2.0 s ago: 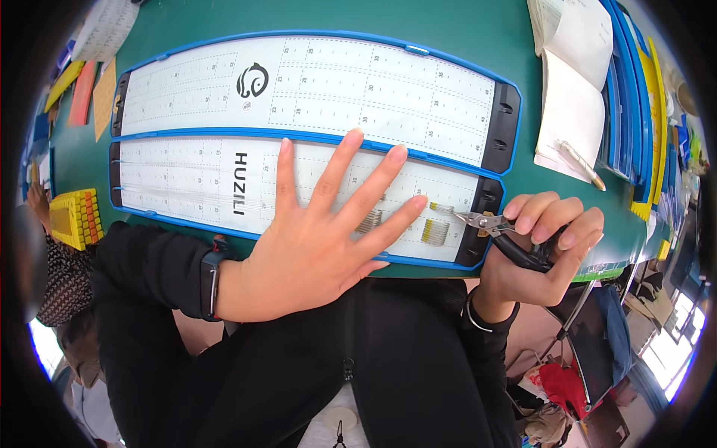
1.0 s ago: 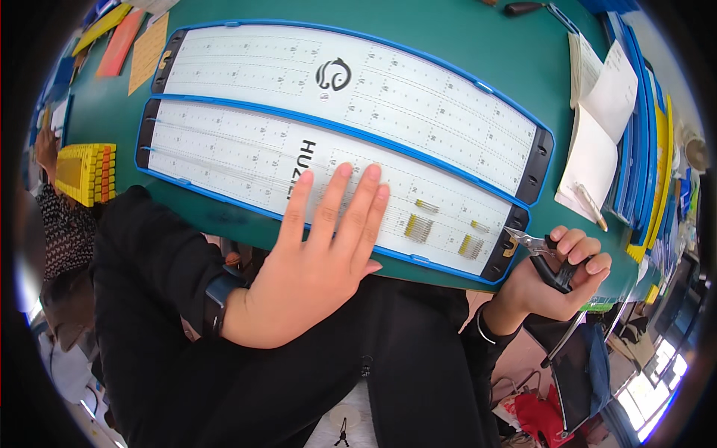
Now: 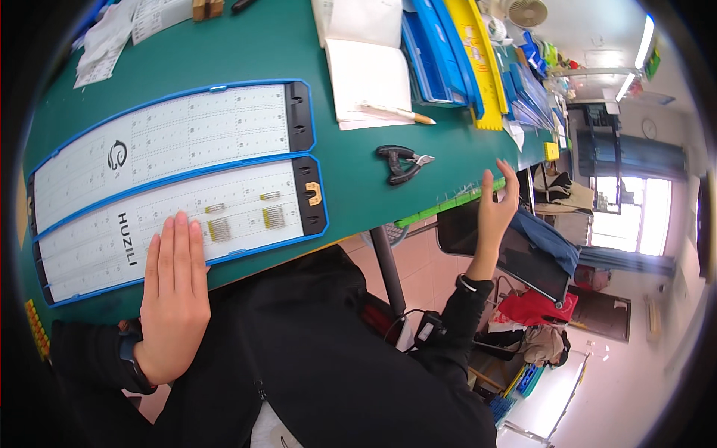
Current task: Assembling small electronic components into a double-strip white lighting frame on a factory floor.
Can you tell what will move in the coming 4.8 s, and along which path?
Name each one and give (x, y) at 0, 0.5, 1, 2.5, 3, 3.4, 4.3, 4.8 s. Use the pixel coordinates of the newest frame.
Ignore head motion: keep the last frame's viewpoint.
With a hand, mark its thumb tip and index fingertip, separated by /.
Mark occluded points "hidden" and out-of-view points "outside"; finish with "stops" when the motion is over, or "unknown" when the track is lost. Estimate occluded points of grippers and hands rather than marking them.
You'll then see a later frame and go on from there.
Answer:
thin fishing line with hooks: hidden hidden hidden (131, 150) (101, 257) (65, 238) (57, 256) (73, 247)
left hand: (185, 268)/(190, 225) (192, 282)/(195, 233) (211, 257)/(202, 241) (86, 280)/(77, 254) (110, 264)/(75, 220) (52, 292)/(34, 282) (57, 283)/(48, 270) (61, 282)/(55, 263)
right hand: (482, 175)/(494, 165) (477, 200)/(482, 199) (502, 195)/(497, 193) (251, 7)/(250, 5) (128, 251)/(84, 236) (69, 233)/(68, 228) (56, 255)/(62, 244) (77, 240)/(78, 233)

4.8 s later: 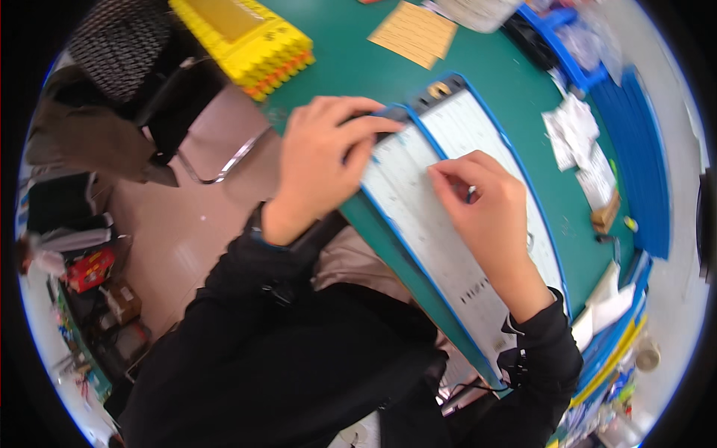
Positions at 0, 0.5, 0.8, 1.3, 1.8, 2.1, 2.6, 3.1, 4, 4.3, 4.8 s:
black-handled pliers: (538, 381) (538, 381) (538, 381) (538, 381) (538, 381) (538, 381) (535, 356) stops
thin fishing line with hooks: (427, 168) (555, 223) (564, 219) (564, 215) (564, 215) (564, 215) hidden hidden hidden hidden hidden
left hand: (365, 136)/(388, 126) (367, 182)/(404, 150) (362, 172)/(399, 141) (468, 323)/(509, 294) (449, 349)/(498, 316) (441, 342)/(493, 314) (429, 357)/(490, 313) (430, 352)/(487, 313) unknown
right hand: (439, 177)/(442, 174) (562, 229)/(566, 225) (571, 227)/(571, 225) (520, 324)/(526, 322) (523, 388)/(550, 367) (524, 384)/(551, 370) (569, 373)/(563, 361) (570, 366)/(557, 357) (569, 366)/(557, 357) (572, 365)/(557, 359) (573, 367)/(557, 363)

